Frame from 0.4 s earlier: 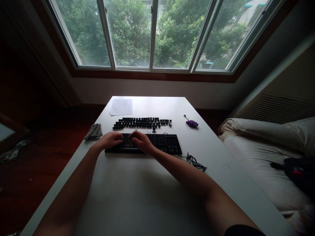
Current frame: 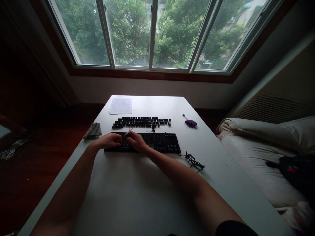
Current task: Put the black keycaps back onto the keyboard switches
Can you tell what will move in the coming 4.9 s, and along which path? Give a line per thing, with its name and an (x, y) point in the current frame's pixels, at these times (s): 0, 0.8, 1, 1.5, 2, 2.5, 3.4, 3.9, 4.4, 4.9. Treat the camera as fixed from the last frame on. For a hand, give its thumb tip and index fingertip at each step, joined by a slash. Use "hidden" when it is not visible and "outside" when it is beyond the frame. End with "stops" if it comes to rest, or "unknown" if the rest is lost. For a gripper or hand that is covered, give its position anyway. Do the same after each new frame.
wire keycap puller: (127, 134) (122, 132) (123, 133) (123, 133) (119, 135) (119, 136) (125, 134) (129, 131) (131, 131) (132, 131)
left hand: (121, 145)/(121, 145) (119, 146)/(120, 143) (119, 146)/(119, 143) (119, 141)/(118, 142) (118, 137)/(119, 136) (118, 137)/(119, 136) (118, 137)/(119, 136) (124, 137)/(127, 135) (123, 135)/(125, 130) (126, 140)/(128, 136)
right hand: (127, 139)/(125, 138) (121, 135)/(122, 134) (122, 134)/(123, 135) (122, 136)/(123, 136) (118, 140)/(119, 140) (120, 140)/(120, 140) (125, 132)/(125, 136) (131, 128)/(129, 133) (134, 126)/(131, 131) (136, 125)/(132, 130)

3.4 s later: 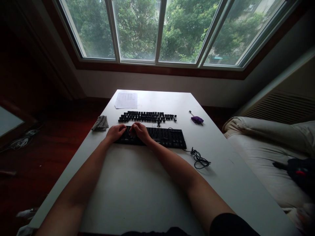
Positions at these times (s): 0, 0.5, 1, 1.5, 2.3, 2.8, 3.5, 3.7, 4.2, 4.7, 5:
wire keycap puller: (132, 127) (137, 124) (139, 124) stops
left hand: (126, 130)/(126, 130) (132, 130)/(134, 129) (131, 128)/(132, 124) (133, 133)/(136, 130) (133, 135)/(139, 132) (135, 135)/(139, 132) (137, 133)/(140, 130) (137, 132)/(140, 130) (128, 125)/(128, 123) (132, 121)/(132, 120) (133, 121)/(133, 120)
right hand: (133, 125)/(132, 129) (139, 121)/(136, 126) (141, 120)/(138, 124) (143, 119)/(139, 124) (140, 120)/(139, 123) stops

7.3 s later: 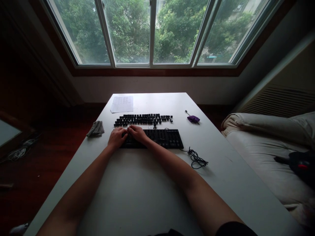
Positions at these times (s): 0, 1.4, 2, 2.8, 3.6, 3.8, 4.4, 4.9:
wire keycap puller: (129, 129) (133, 129) (131, 130) (129, 133) (132, 132) (134, 130) (137, 127) (137, 126)
right hand: (128, 129)/(129, 132) (133, 129)/(132, 130) (130, 133)/(130, 133) (128, 138)/(128, 138) (132, 133)/(132, 136) (135, 130)/(134, 133) (138, 127)/(137, 130) (136, 127)/(136, 127)

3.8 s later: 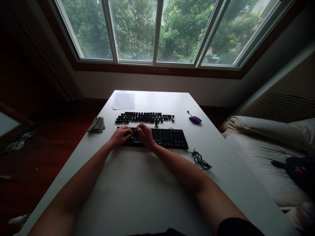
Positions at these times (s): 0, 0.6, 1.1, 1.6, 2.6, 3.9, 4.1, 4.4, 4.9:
wire keycap puller: (137, 128) (140, 125) (140, 125) (140, 125) (142, 124) stops
left hand: (131, 135)/(133, 134) (132, 135)/(134, 131) (131, 132)/(132, 127) (132, 131)/(133, 127) (132, 133)/(134, 130) (130, 123)/(131, 121) stops
right hand: (138, 128)/(137, 131) (141, 125)/(140, 128) (139, 126)/(139, 125) (138, 126)/(139, 127) (140, 125)/(141, 126) stops

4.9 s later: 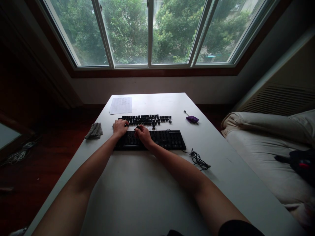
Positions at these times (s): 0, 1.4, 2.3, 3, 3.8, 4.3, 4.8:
wire keycap puller: (138, 127) (132, 132) (127, 136) (128, 136) (129, 134) (132, 133) (136, 131)
left hand: (128, 127)/(128, 125) (129, 133)/(132, 132) stops
right hand: (136, 128)/(137, 129) (132, 134)/(130, 134) (127, 142)/(127, 141) (129, 140)/(127, 139) (128, 137)/(129, 140) (132, 133)/(132, 139) (137, 129)/(135, 135)

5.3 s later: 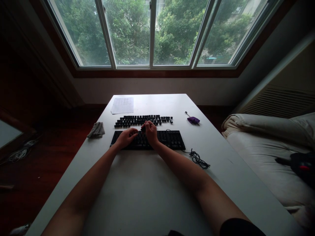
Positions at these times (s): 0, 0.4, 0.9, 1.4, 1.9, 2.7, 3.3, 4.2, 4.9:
right hand: (147, 122)/(144, 127) (144, 123)/(143, 127) (141, 126)/(141, 126) stops

